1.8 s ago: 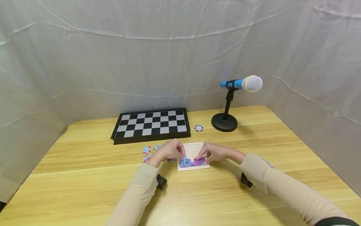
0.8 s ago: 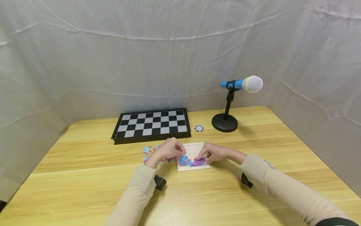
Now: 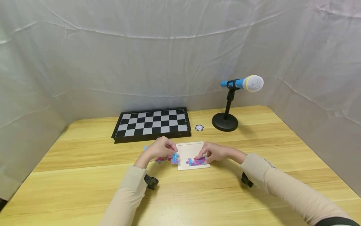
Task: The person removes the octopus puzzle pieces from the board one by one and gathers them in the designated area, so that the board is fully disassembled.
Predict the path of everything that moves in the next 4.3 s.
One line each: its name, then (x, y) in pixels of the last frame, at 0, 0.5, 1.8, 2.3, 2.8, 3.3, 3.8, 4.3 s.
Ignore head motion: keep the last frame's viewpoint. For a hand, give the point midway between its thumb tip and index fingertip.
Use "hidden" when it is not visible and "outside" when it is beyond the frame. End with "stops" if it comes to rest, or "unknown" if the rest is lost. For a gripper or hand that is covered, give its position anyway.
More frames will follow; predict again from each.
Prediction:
blue and purple corner puzzle piece: (175, 159) (163, 160) (147, 169) stops
left hand: (176, 152) (165, 153) (148, 163) (149, 162) (153, 159) (164, 157) (177, 154) (188, 155)

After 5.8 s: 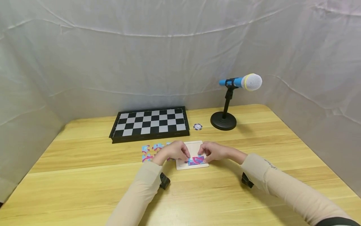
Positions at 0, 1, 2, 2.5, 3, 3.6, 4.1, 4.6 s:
pink, blue and purple edge puzzle piece: (192, 161) (191, 161) (181, 161) (172, 162) (163, 164) (159, 168) stops
left hand: (189, 159) (189, 158) (178, 158) (170, 159) (160, 160) (157, 164) (156, 164) (160, 161)

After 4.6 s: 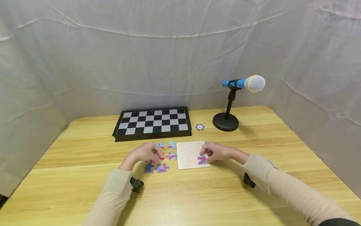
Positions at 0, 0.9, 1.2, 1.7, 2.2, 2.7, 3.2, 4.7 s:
left hand: (162, 160) (178, 157) (185, 156) (194, 156) (199, 157) (201, 157) (201, 155) (196, 154)

